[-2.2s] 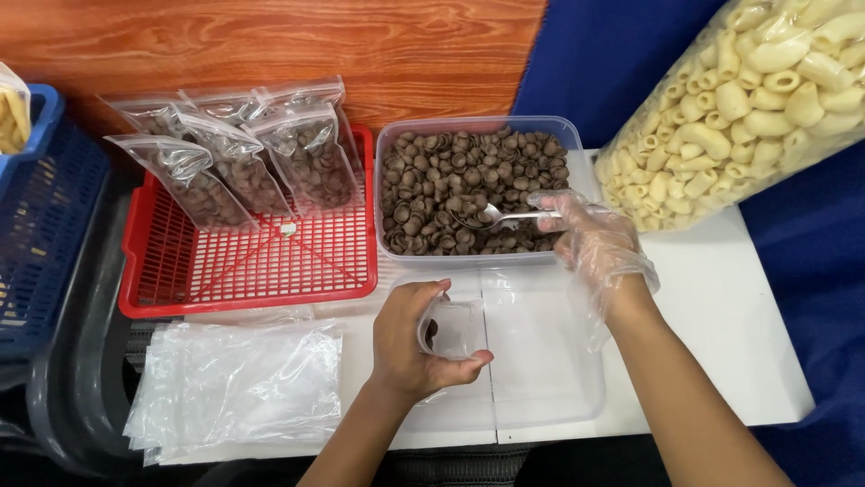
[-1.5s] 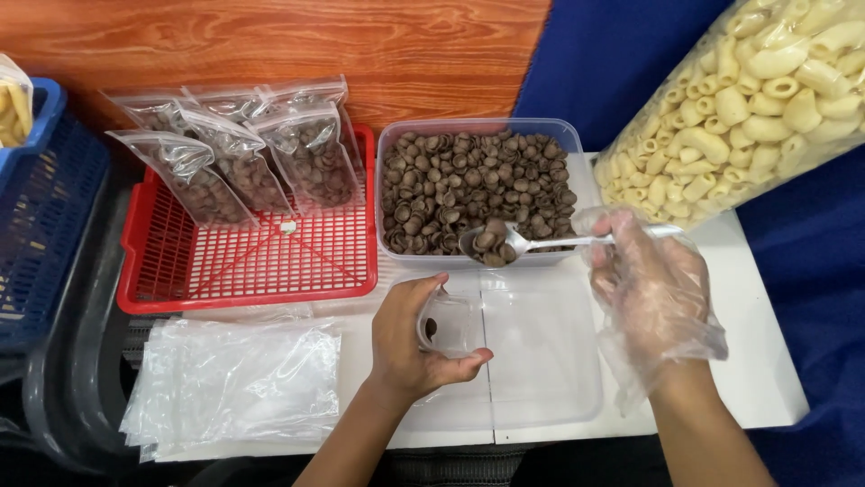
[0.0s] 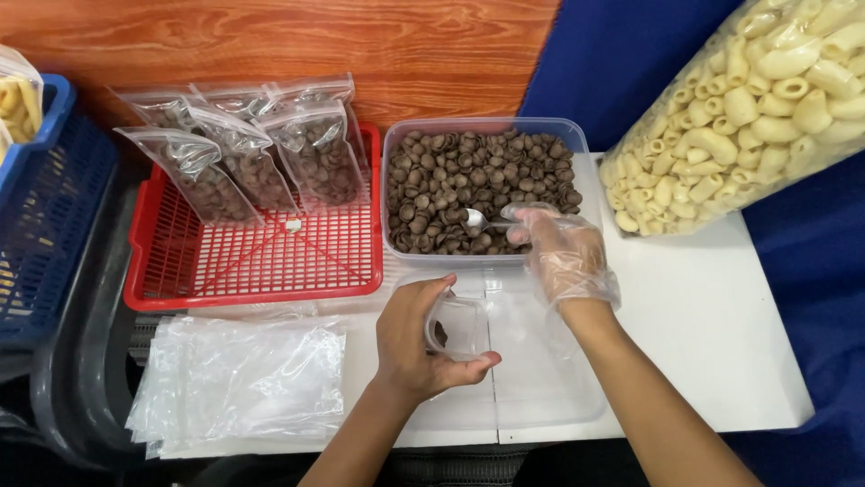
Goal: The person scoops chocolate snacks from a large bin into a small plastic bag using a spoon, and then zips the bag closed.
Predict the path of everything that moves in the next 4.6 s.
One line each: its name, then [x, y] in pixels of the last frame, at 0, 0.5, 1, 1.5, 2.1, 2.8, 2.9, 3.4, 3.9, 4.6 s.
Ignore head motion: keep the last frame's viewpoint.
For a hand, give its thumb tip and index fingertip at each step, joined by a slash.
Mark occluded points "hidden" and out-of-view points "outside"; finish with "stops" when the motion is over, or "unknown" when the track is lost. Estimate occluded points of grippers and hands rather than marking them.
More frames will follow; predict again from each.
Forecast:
metal spoon: [503, 223] [506, 220] [539, 221] [516, 278] [550, 228] [526, 230] [523, 231] [521, 233] [540, 224] [548, 222]
small clear plastic zip bag: [457, 329] [457, 329] [447, 302] [453, 303] [431, 314] [439, 316] [437, 318] [436, 319] [437, 318] [439, 305]
left hand: [500, 353]/[449, 281] [498, 354]/[448, 281] [485, 318]/[431, 257] [492, 318]/[437, 252] [477, 322]/[424, 270] [479, 327]/[429, 274] [480, 328]/[429, 274] [480, 330]/[431, 274] [479, 330]/[430, 274] [485, 321]/[431, 261]
right hand: [532, 214]/[510, 215] [546, 202]/[528, 212] [565, 208]/[549, 212] [526, 275]/[505, 286] [586, 248]/[564, 232] [552, 206]/[542, 236] [553, 211]/[543, 237] [525, 204]/[534, 250] [567, 206]/[552, 224] [593, 187]/[583, 207]

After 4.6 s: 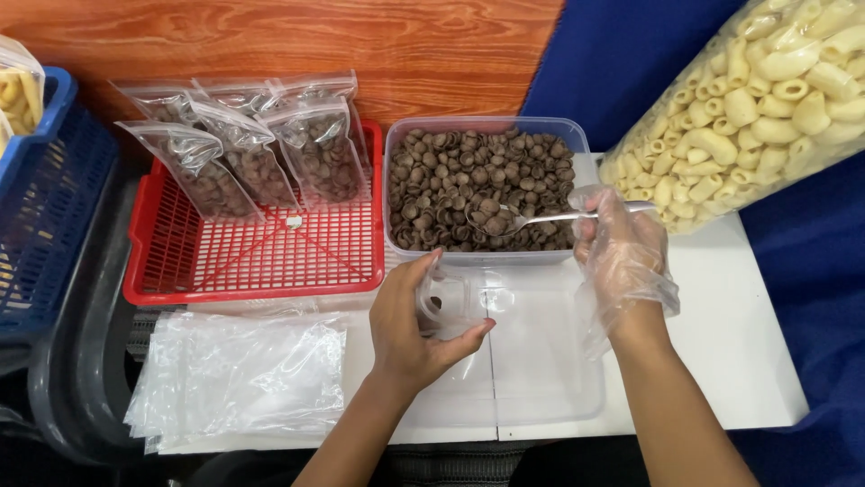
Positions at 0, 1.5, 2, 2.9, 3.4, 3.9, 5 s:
metal spoon: [551, 218] [517, 301] [515, 232] [531, 222] [526, 226] [528, 226] [565, 225]
small clear plastic zip bag: [443, 299] [448, 327] [440, 322] [442, 322] [441, 323] [442, 324] [445, 301]
left hand: [488, 316]/[435, 255] [494, 350]/[445, 278] [486, 341]/[434, 272] [488, 341]/[437, 274] [487, 344]/[440, 276] [486, 340]/[436, 274] [488, 318]/[440, 257]
right hand: [596, 184]/[586, 204] [590, 309]/[574, 294] [529, 203]/[542, 238] [559, 206]/[549, 217] [544, 206]/[534, 222] [550, 215]/[538, 220] [610, 194]/[602, 207]

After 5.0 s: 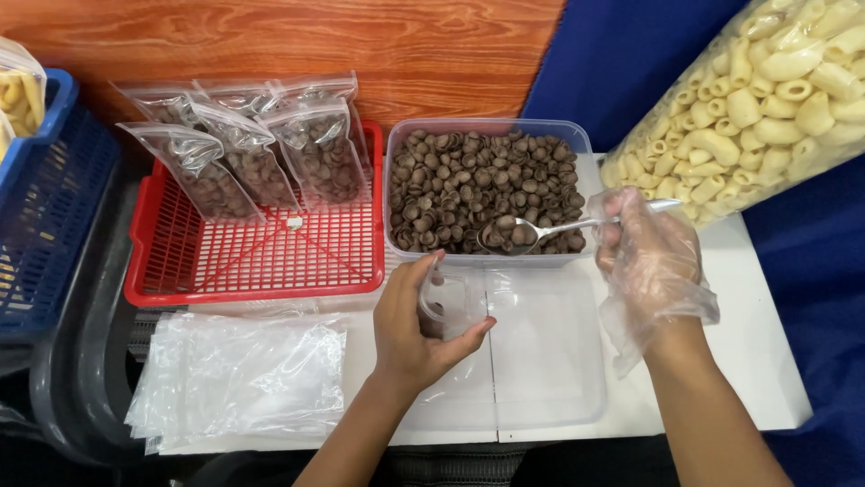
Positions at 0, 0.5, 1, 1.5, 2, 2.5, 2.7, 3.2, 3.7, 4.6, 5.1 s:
metal spoon: [568, 226] [485, 318] [521, 332] [508, 350] [549, 218] [509, 199] [517, 213] [520, 226] [538, 215] [557, 266] [502, 323]
small clear plastic zip bag: [447, 302] [464, 319] [460, 330] [452, 335] [446, 322] [448, 321] [446, 323] [445, 323] [449, 313] [461, 307] [457, 320]
left hand: [491, 319]/[442, 258] [508, 349]/[460, 273] [503, 346]/[454, 283] [493, 357]/[446, 287] [483, 332]/[442, 273] [484, 334]/[444, 275] [484, 332]/[443, 276] [485, 333]/[440, 278] [492, 325]/[436, 260] [504, 328]/[448, 258] [503, 350]/[445, 271]
right hand: [613, 194]/[604, 207] [523, 324]/[505, 313] [559, 350]/[562, 339] [509, 355]/[505, 345] [572, 228]/[569, 204] [529, 183]/[527, 204] [547, 183]/[534, 212] [543, 198]/[526, 214] [574, 189]/[559, 204] [652, 238]/[615, 234] [523, 351]/[508, 338]

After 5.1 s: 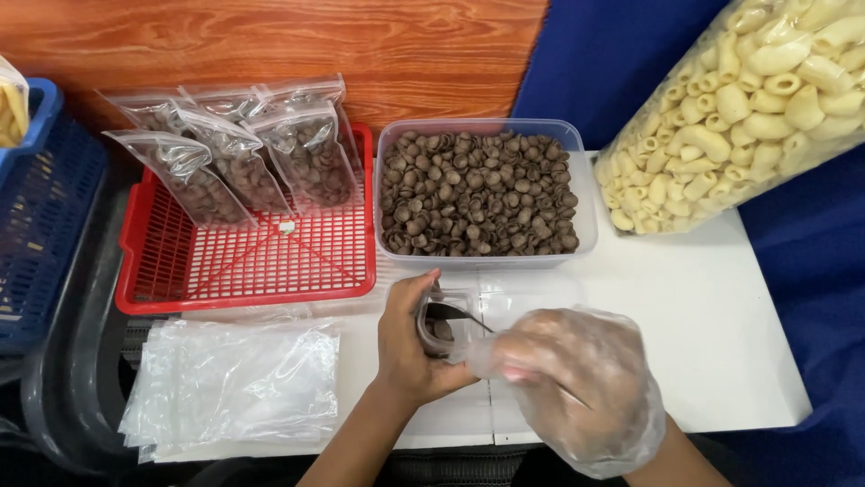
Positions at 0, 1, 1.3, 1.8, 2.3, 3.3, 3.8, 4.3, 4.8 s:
metal spoon: [487, 329] [584, 241] [593, 164] [576, 183] [548, 180] [579, 197] [549, 216] [566, 218] [539, 276]
right hand: [508, 357]/[493, 344] [711, 256]/[662, 245] [612, 176]/[608, 167] [575, 185]/[568, 170] [562, 199]/[552, 187] [612, 182]/[587, 213] [576, 193]/[559, 206] [626, 192]/[607, 205] [675, 336]/[598, 270]

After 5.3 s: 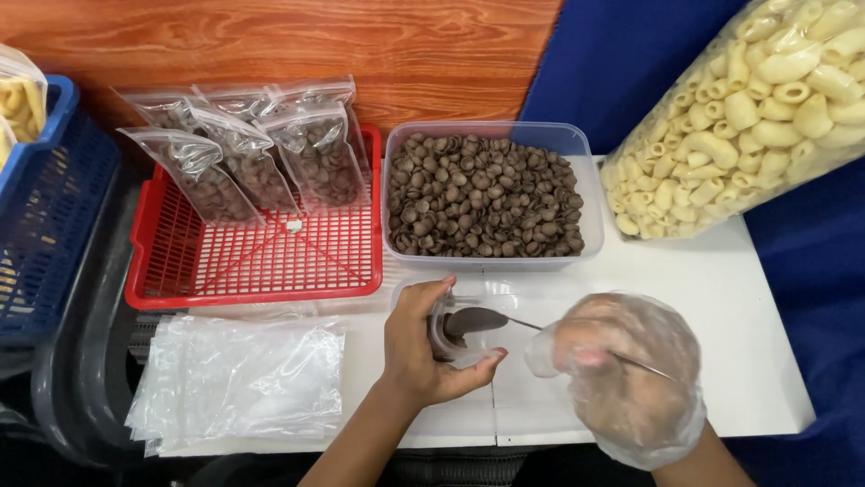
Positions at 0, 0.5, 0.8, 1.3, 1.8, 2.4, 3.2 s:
metal spoon: [532, 326] [566, 226] [532, 204] [523, 229] [518, 232] [547, 222] [535, 299]
right hand: [579, 351]/[542, 349] [666, 249]/[598, 233] [568, 198]/[543, 216] [554, 204]/[534, 217] [547, 210]/[532, 220] [595, 200]/[576, 212] [630, 300]/[581, 287]

